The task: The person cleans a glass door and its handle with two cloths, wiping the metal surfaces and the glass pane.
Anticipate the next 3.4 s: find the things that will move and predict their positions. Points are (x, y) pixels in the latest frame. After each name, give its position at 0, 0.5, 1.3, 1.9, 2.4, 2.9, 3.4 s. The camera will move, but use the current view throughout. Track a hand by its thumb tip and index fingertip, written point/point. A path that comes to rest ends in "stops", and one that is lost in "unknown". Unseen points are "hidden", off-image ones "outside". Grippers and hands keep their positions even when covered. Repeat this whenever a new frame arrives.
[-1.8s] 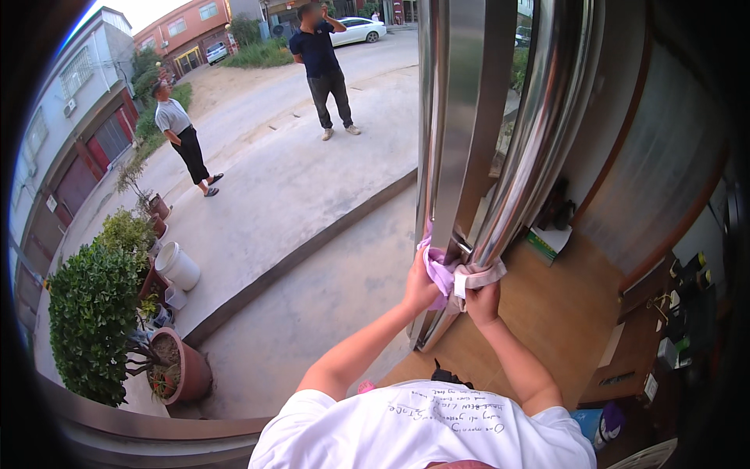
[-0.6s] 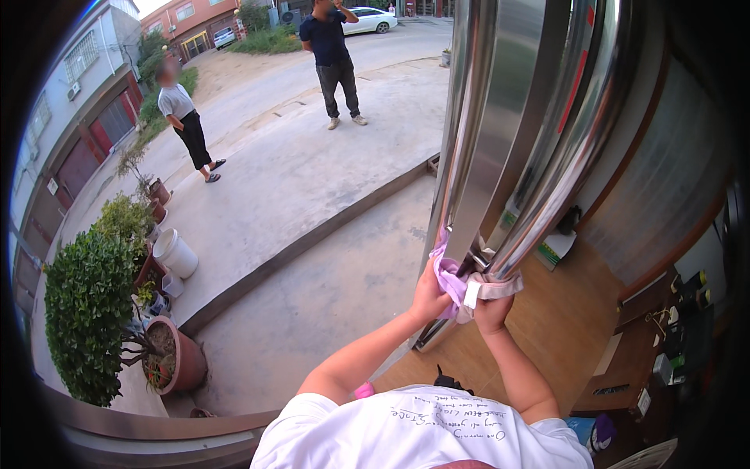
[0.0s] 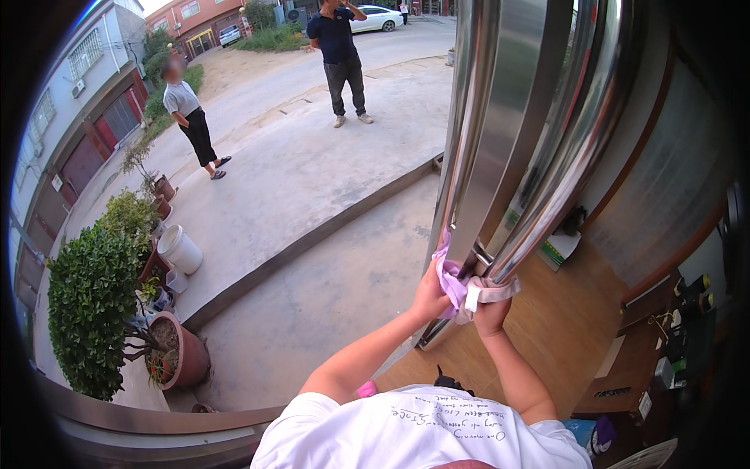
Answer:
purple cloth: (450, 279) (451, 286) (455, 298) (464, 307) (451, 324) (449, 318) (468, 291)
beige-pink cloth with white tag: (490, 292) (489, 299) (489, 317) (501, 328) (509, 345) (496, 342) (487, 345)
left hand: (461, 289)/(450, 259) (461, 293)/(449, 263) (463, 301)/(455, 277) (469, 312)/(462, 294) (458, 327)/(454, 314) (453, 328)/(452, 311) (468, 307)/(468, 282)
right hand: (473, 284)/(485, 270) (471, 289)/(482, 278) (474, 312)/(496, 299) (493, 321)/(498, 321) (511, 338)/(518, 335) (495, 337)/(502, 331) (489, 331)/(489, 322)

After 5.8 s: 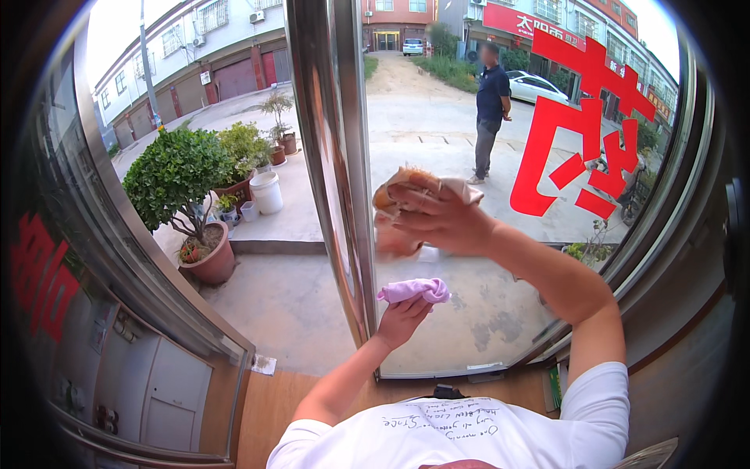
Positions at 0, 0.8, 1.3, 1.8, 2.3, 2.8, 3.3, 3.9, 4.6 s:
purple cloth: (415, 291) (420, 264) (426, 259) (411, 247) (417, 237) (415, 203) (437, 213) (418, 230) (421, 259)
beige-pink cloth with white tag: (416, 205) (412, 149) (478, 11) (502, 123) (523, 159) (662, 99) outside outside (402, 81)
left hand: (422, 315)/(431, 304) (426, 288)/(441, 271) (431, 282)/(450, 267) (425, 271)/(440, 256) (434, 262)/(448, 240) (426, 230)/(440, 201) (444, 239)/(462, 218) (426, 256)/(443, 235) (426, 281)/(447, 265)
right hand: (415, 216)/(389, 214) (406, 172)/(377, 157) (492, 38)/(475, 19) (516, 135)/(495, 121) (522, 168)/(519, 149) (639, 91)/(644, 84) (519, 11)/(512, 5) outside (390, 108)/(366, 80)

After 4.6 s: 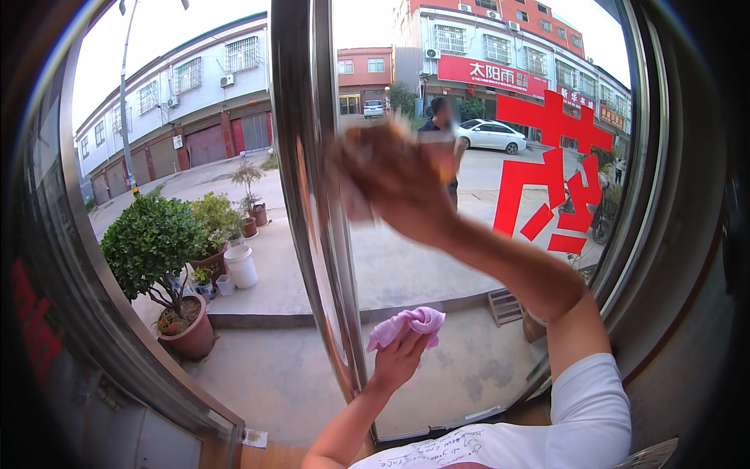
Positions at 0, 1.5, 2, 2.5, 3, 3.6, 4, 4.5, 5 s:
purple cloth: (408, 327) (395, 339) (401, 364) (394, 375) (396, 350) (427, 354) (480, 291) (525, 213) (579, 212)
beige-pink cloth with white tag: (381, 164) (400, 148) (379, 292) (387, 306) (400, 251) (501, 295) (563, 282) (586, 278) (575, 287)
left hand: (415, 347)/(434, 330) (406, 358)/(416, 340) (408, 384)/(417, 366) (405, 390)/(413, 369) (405, 368)/(415, 349) (437, 363)/(441, 352) (503, 302)/(505, 280) (537, 225)/(544, 196) (590, 228)/(597, 209)
right hand: (370, 191)/(348, 167) (366, 170)/(355, 151) (371, 300)/(355, 299) (367, 328)/(357, 324) (404, 266)/(389, 261) (495, 309)/(502, 283) (551, 290)/(564, 271) (575, 287)/(582, 270) (562, 296)/(569, 282)

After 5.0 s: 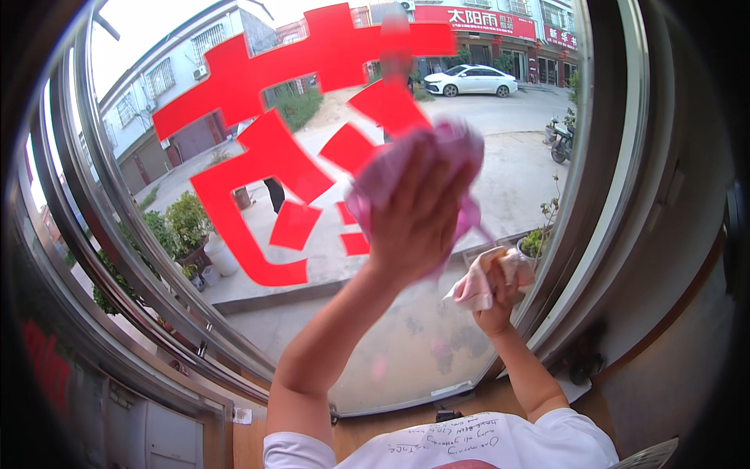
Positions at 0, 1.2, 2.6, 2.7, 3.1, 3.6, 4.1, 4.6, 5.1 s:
purple cloth: (418, 182) (531, 155) (513, 218) (506, 222) (503, 221) (502, 222) (499, 222) (520, 228) (536, 233)
beige-pink cloth with white tag: (490, 278) (512, 267) (600, 55) (592, 59) (584, 226) (601, 84) (556, 269) (551, 285) (534, 298)
left hand: (451, 205)/(462, 169) (534, 160)/(556, 142) (522, 231)/(540, 213) (517, 235)/(534, 215) (515, 238)/(530, 214) (513, 240)/(526, 216) (513, 241)/(523, 215) unknown
right hand: (470, 289)/(476, 271) (498, 282)/(494, 276) outside (581, 13)/(580, 8) (577, 214)/(581, 197) (599, 86)/(601, 73) (539, 271)/(558, 248) (542, 286)/(559, 264) (524, 304)/(539, 281)

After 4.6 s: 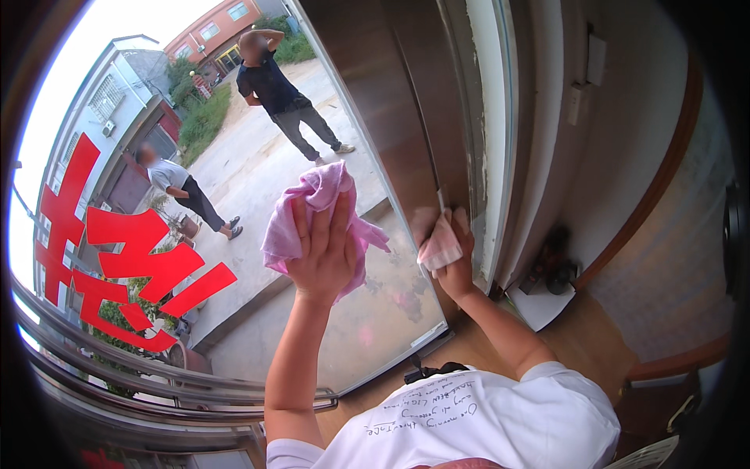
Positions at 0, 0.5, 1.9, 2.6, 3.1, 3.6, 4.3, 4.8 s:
purple cloth: (353, 208) (387, 198) (315, 230) (290, 252) (152, 218) (291, 260) (203, 287) (168, 354)
beige-pink cloth with white tag: (442, 243) (436, 256) (442, 255) (444, 254) (444, 256) (432, 261) (378, 251) (371, 253)
right hand: (431, 247)/(445, 215) (428, 264)/(436, 235) (434, 267)/(442, 233) (435, 268)/(442, 236) (436, 269)/(444, 238) (419, 278)/(438, 234) (362, 264)/(372, 228) (361, 258)/(366, 224)

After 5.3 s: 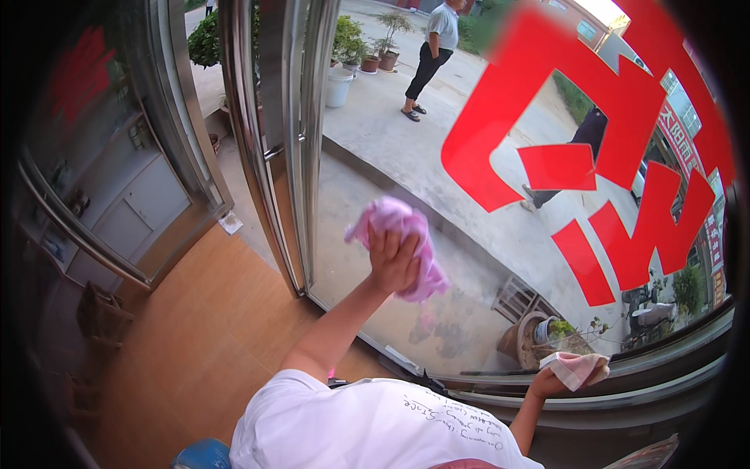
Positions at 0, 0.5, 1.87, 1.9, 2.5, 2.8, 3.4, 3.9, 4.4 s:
purple cloth: (398, 240) (323, 131) (618, 323) (618, 325) (591, 338) (578, 336) (572, 339) (646, 351) hidden
beige-pink cloth with white tag: (575, 368) (577, 367) (591, 417) (597, 417) (711, 345) (631, 374) hidden (628, 377) (639, 409)
left hand: (412, 253)/(409, 227) (341, 123)/(320, 90) (617, 331)/(637, 311) (616, 332)/(637, 312) (585, 355)/(607, 337) (573, 348)/(590, 331) (569, 344)/(585, 328) (636, 363)/(656, 345) unknown
right hand: (569, 356)/(602, 358) (567, 356)/(602, 359) (582, 415)/(603, 409) (588, 414)/(610, 409) (706, 344)/(714, 339) (624, 372)/(639, 361) unknown

